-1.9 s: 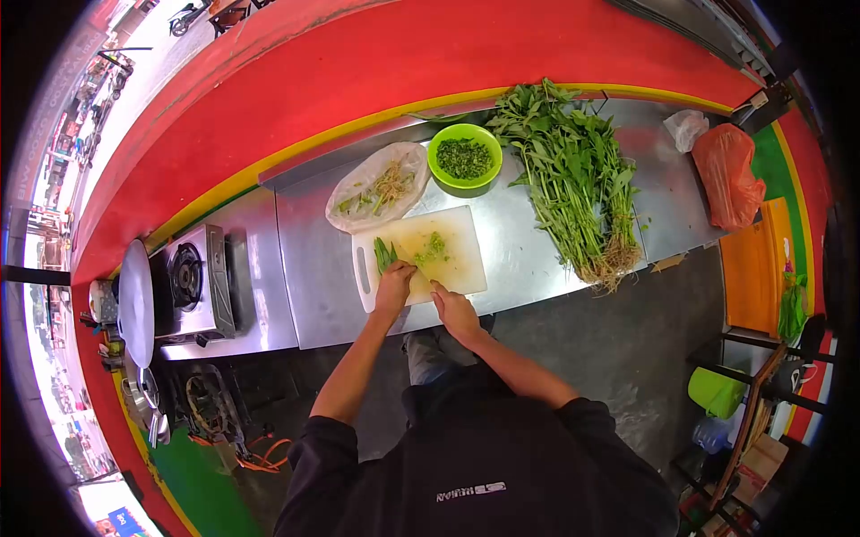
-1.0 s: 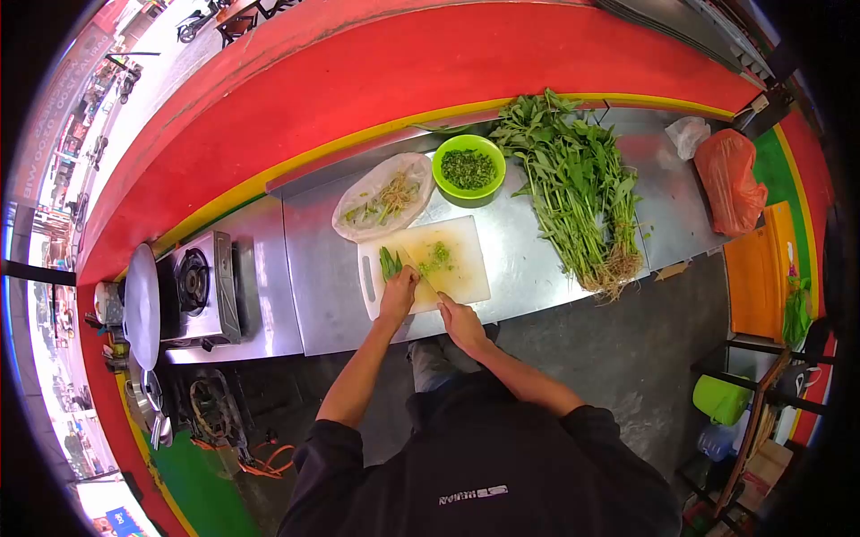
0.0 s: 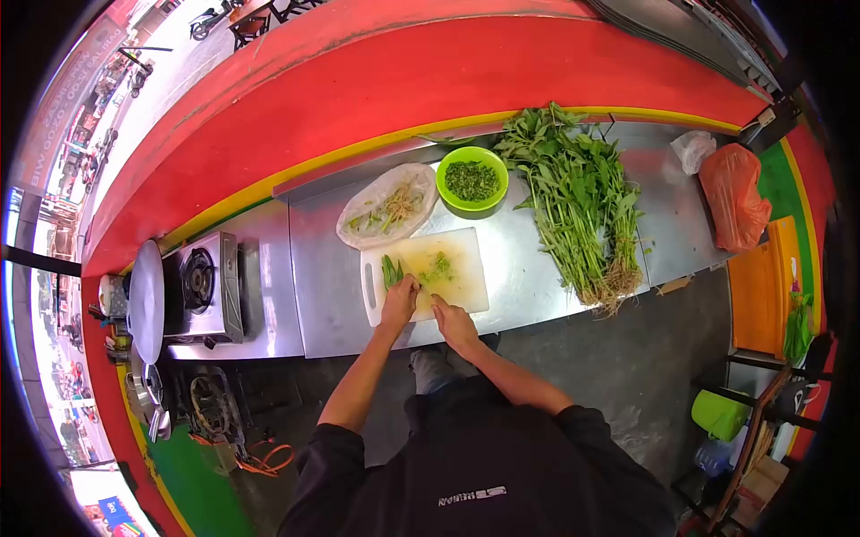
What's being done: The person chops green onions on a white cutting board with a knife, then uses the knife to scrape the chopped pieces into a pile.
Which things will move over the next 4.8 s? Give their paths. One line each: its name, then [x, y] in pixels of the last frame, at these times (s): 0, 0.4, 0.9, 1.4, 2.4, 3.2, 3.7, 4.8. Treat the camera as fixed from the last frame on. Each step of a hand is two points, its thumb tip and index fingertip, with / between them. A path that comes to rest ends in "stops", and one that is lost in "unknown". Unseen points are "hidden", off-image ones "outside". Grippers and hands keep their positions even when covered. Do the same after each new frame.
kitchen knife: [426, 291] [430, 294] [435, 294] [433, 300] [440, 308] [446, 302] [433, 309] [426, 299]
right hand: [435, 305]/[436, 294] [437, 307]/[440, 298] [447, 314]/[447, 305] [446, 323]/[448, 311] [451, 330]/[454, 319] [457, 325]/[460, 316] [444, 331]/[449, 323] [434, 321]/[437, 310]

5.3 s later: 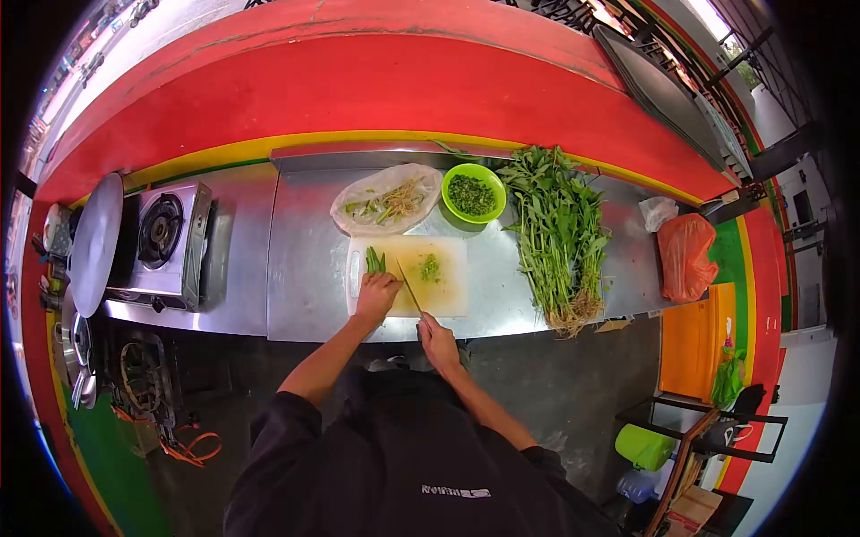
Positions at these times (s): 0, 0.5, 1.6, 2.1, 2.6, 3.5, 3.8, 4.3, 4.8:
kitchen knife: [414, 298] [415, 293] [412, 294] [408, 290] [409, 295] [413, 299] [411, 295] [411, 295] [427, 309]
right hand: [421, 319]/[423, 311] [421, 314]/[423, 306] [419, 316]/[420, 306] [415, 312]/[418, 304] [415, 318]/[418, 310] [413, 316]/[422, 314] [415, 312]/[423, 316] [416, 316]/[428, 319] [434, 331]/[445, 337]

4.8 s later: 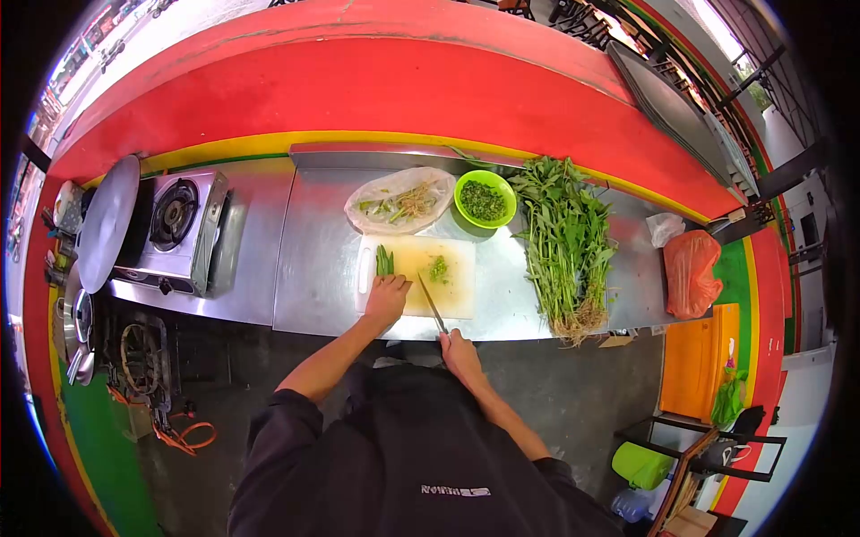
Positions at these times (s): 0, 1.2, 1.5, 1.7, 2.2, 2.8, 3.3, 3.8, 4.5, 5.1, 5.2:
kitchen knife: [434, 309] [440, 303] [449, 300] [454, 304] [451, 317] [452, 318] [442, 295] [448, 308] [456, 318] stops
left hand: [402, 292]/[409, 281] [410, 296]/[415, 278] [428, 291]/[434, 271] [429, 290]/[433, 268] [418, 298]/[439, 267] [420, 318]/[440, 291] [432, 327]/[457, 304] [417, 301]/[445, 279] [392, 276]/[394, 261] [379, 303]/[388, 293] [381, 302]/[388, 296]
right hand: [439, 331]/[450, 338] [445, 320]/[455, 327] [452, 318]/[461, 328] [456, 321]/[464, 331] [458, 326]/[454, 344] [460, 326]/[451, 343] [458, 328]/[464, 327] [457, 333]/[465, 331] [461, 340]/[457, 350] stops

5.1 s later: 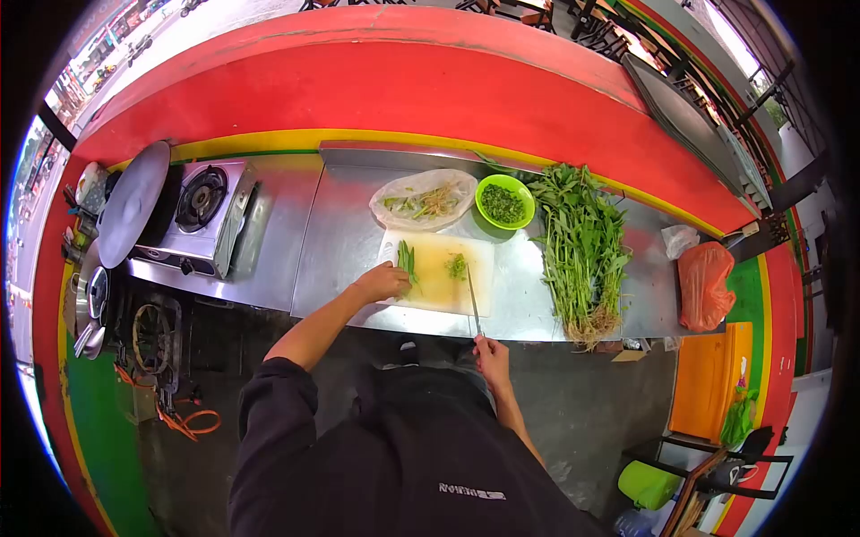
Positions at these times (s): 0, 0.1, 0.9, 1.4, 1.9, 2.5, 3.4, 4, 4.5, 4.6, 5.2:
left hand: [398, 296]/[408, 287] [399, 295]/[407, 289] [398, 287]/[406, 289] [407, 284]/[411, 284] [408, 287]/[411, 285] [412, 296]/[415, 288] [409, 263]/[409, 264] [404, 281]/[406, 283] [407, 285]/[412, 285] [409, 285]/[413, 282] [419, 289]/[425, 288]

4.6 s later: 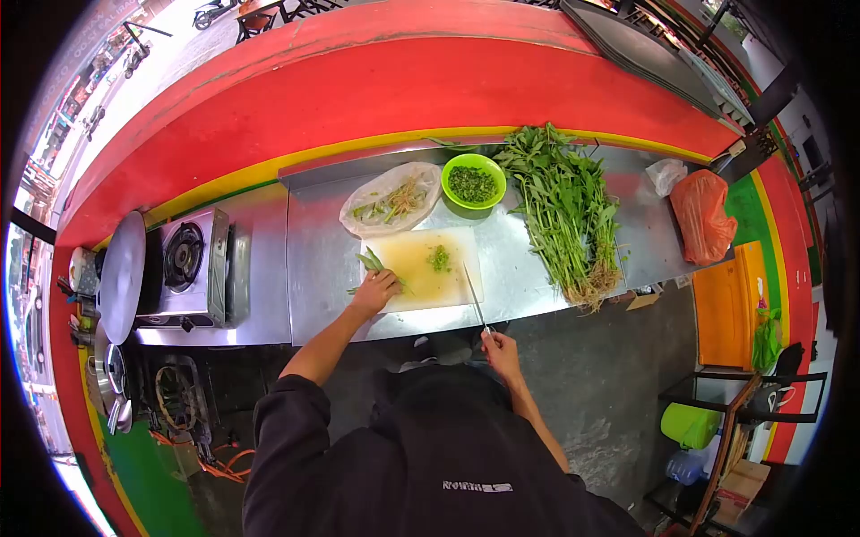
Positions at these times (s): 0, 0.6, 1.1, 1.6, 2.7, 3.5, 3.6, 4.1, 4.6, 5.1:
kitchen knife: [477, 303] [476, 304] [475, 305] [461, 303] [430, 293] stops
left hand: [396, 289]/[399, 285] [406, 291]/[412, 288] [409, 287]/[415, 282] [408, 266]/[411, 263] [407, 269]/[409, 268] stops
right hand: [482, 328]/[481, 341] [482, 327]/[482, 342] [482, 327]/[482, 342] [471, 322]/[471, 336] [444, 316]/[446, 308] stops

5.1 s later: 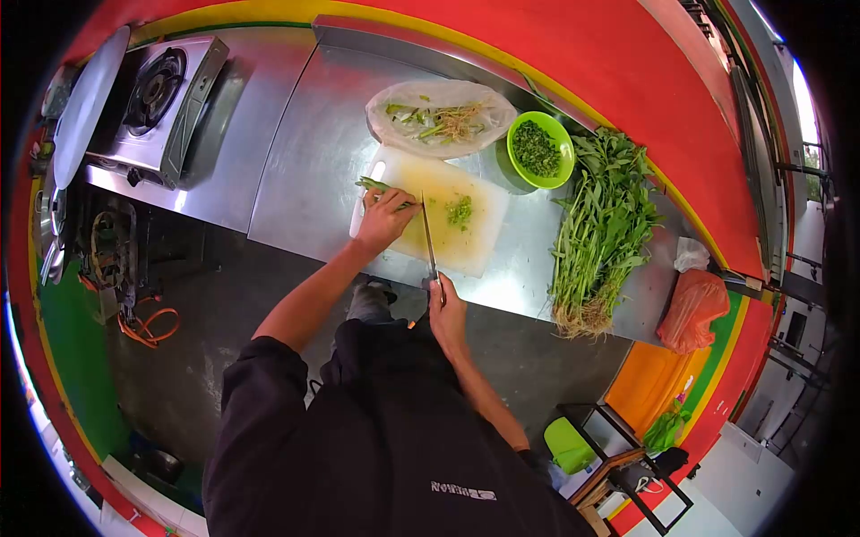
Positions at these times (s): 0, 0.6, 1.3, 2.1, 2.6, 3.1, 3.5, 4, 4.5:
kitchen knife: [430, 248] [433, 232] [428, 236] [426, 232] [425, 221] [425, 228] stops
right hand: [433, 280]/[437, 271] [435, 262]/[438, 254] [434, 270]/[436, 262] [431, 265]/[434, 256] [429, 252]/[433, 243] [427, 261]/[431, 253] [427, 263]/[430, 253] [425, 258]/[429, 248] [426, 264]/[429, 256]

